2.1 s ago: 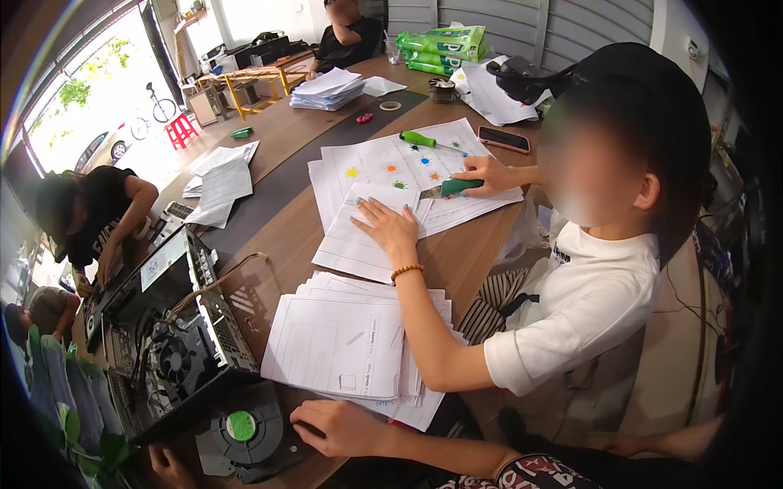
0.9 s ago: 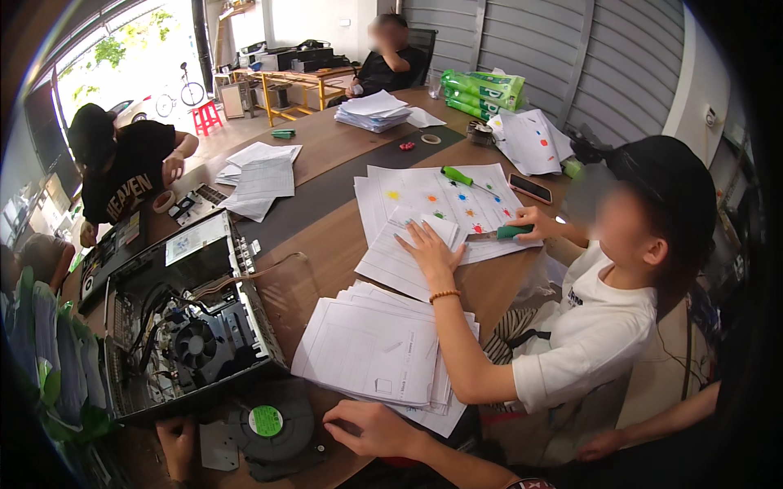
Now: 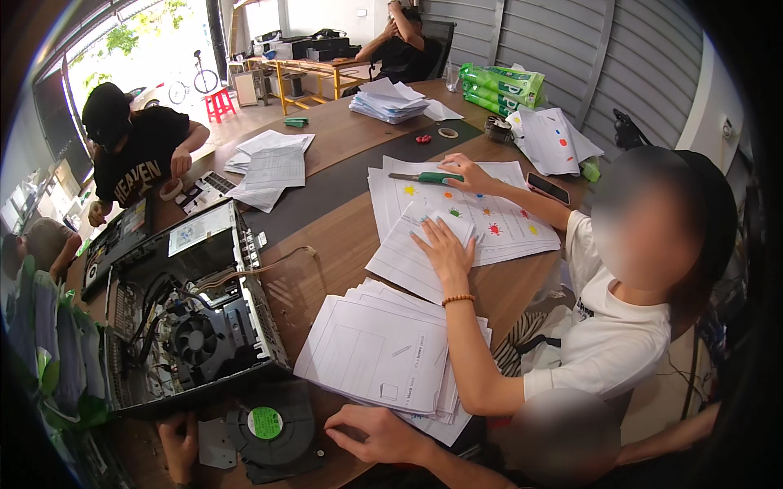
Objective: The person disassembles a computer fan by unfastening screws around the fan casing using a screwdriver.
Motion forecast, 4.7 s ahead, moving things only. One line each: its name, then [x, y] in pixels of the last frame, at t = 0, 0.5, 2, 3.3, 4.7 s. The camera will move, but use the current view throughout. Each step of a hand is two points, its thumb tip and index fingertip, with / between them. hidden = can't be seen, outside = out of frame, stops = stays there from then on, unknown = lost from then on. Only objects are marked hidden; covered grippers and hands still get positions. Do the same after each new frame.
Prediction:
black blower fan with green label: [270, 430] [270, 430] [270, 430] [270, 430] [244, 442]
left hand: [192, 418]/[191, 421] [194, 417]/[192, 419] [195, 419]/[193, 422] [202, 421]/[200, 424] [213, 446]/[202, 446]
right hand: [331, 434]/[328, 426] [333, 434]/[331, 425] [419, 409]/[414, 375] [407, 427]/[412, 385] [304, 470]/[304, 457]

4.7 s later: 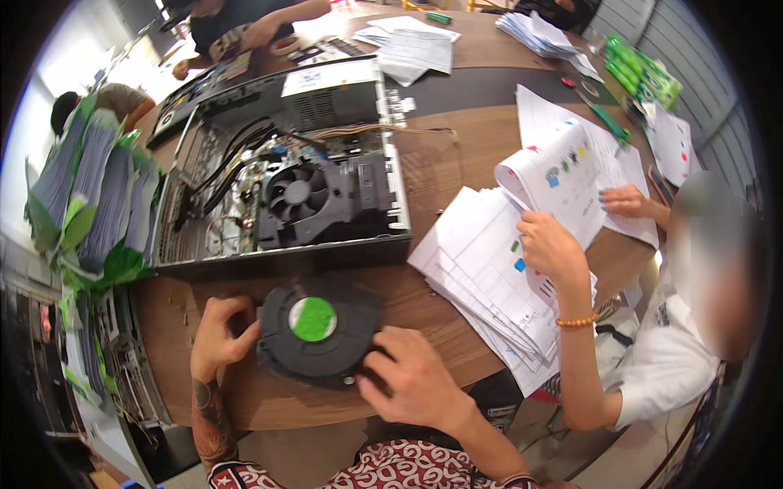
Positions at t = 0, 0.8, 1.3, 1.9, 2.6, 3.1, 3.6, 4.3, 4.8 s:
black blower fan with green label: [318, 333] [294, 330] stops
left hand: [260, 325]/[246, 323] [229, 314]/[217, 296] [234, 308]/[219, 284] [275, 294]/[262, 297] [283, 446]/[295, 452] [379, 427]/[382, 424] [377, 414]/[389, 413] [334, 318]/[342, 321] [318, 308]/[317, 312]
right hand: [365, 379]/[371, 364] [346, 372]/[352, 361] [348, 373]/[351, 362] [375, 368]/[382, 352] [372, 362]/[374, 358] [394, 332]/[396, 333] [401, 336]/[406, 337] [596, 120]/[612, 128] [624, 156]/[630, 157]

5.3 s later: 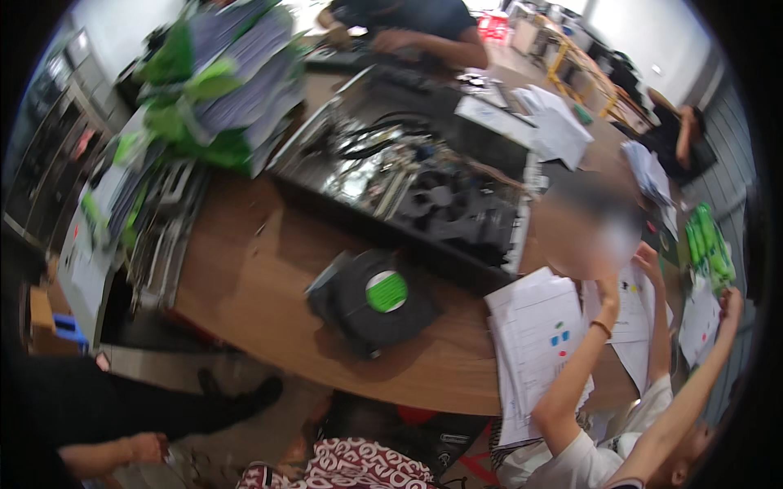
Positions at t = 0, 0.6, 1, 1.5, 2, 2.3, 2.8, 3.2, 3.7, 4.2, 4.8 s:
green-handled screwdriver: [631, 293] [546, 300] [504, 368] [522, 379] [522, 383] [505, 381] [503, 377] [508, 378] [509, 376] [514, 378] [515, 248]
small metal screw: hidden hidden hidden hidden hidden hidden hidden [241, 221] [266, 236] [321, 284] hidden
left hand: [175, 428]/[172, 424] [172, 480]/[173, 478] [237, 457]/[237, 456] [259, 376]/[261, 376] [249, 260]/[241, 246] [244, 235]/[238, 229] [247, 231]/[244, 226] [237, 227]/[240, 218] [265, 237]/[264, 228] [308, 282]/[319, 280] [308, 292]/[317, 294]
right hand: [700, 295]/[700, 300] [515, 359]/[495, 374] [455, 396]/[445, 406] [450, 388]/[451, 387] [466, 366]/[471, 358] [450, 362]/[451, 355] [445, 364]/[446, 359] [451, 364]/[451, 360] [451, 364]/[451, 359] [455, 365]/[456, 359] [418, 239]/[414, 225]

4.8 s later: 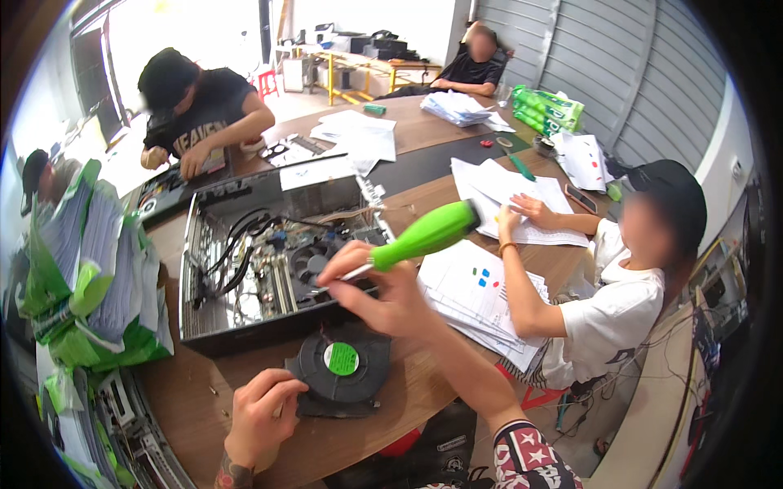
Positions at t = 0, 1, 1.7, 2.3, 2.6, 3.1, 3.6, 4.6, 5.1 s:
green-handled screwdriver: [407, 244] [349, 279] [350, 293] [374, 309] [375, 326] [373, 332] [375, 341] stops
left hand: [294, 394]/[302, 389] [300, 394]/[297, 384] [301, 397]/[298, 388] [308, 392]/[307, 381] stops
right hand: [338, 293]/[328, 286] [303, 336]/[314, 292] [309, 327]/[309, 316] [330, 338]/[339, 342] [330, 352]/[341, 354] [328, 356]/[338, 357] [327, 358]/[336, 357] [328, 365]/[339, 361] [324, 369]/[334, 360]

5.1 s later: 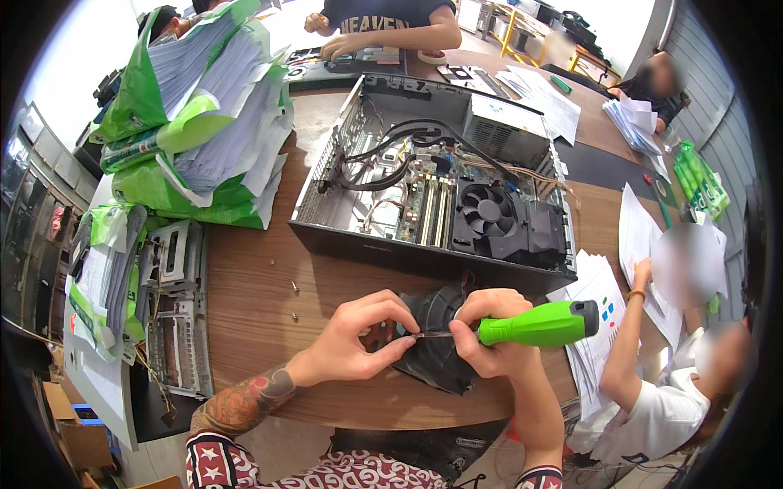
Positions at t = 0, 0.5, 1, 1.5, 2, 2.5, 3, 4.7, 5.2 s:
green-handled screwdriver: [517, 328] [498, 281] [508, 294] [522, 277] [559, 347] [588, 355] [542, 268] [513, 302] [511, 293]
right hand: [445, 330]/[463, 327] [436, 330]/[432, 321] [430, 337]/[436, 318] [450, 330]/[438, 330] [540, 332]/[543, 323] [577, 356]/[595, 345] [573, 242]/[562, 214] [466, 325]/[454, 298] [477, 324]/[456, 294]

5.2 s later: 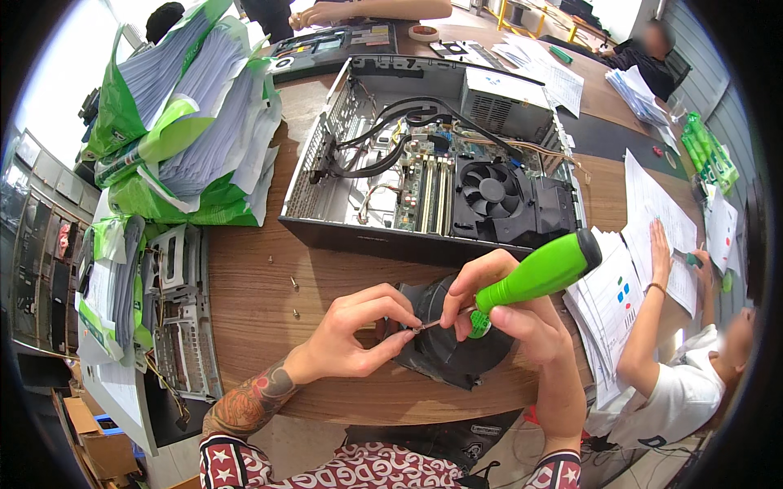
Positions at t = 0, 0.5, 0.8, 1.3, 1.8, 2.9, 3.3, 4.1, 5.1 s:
green-handled screwdriver: [517, 284] [516, 288] [508, 280] [485, 273] [469, 269] [594, 327] [545, 315] stops
small metal screw: [416, 330] [415, 329] [415, 331] [402, 331] [402, 334] [404, 318] [410, 312] [407, 318] [413, 326]
left hand: [407, 335]/[413, 327] [408, 334]/[412, 325] [406, 338]/[407, 329] [400, 338]/[398, 324] [399, 341]/[399, 324] [404, 323]/[401, 315] [405, 316]/[404, 310] [405, 322]/[404, 314] [410, 330]/[411, 320]
right hand: [481, 319]/[457, 287] [460, 326]/[458, 296] [454, 317]/[441, 282] [445, 313]/[438, 281] [447, 320]/[421, 270] [575, 319]/[569, 318] [530, 320]/[542, 331] [441, 427]/[436, 417] [445, 421]/[442, 409]

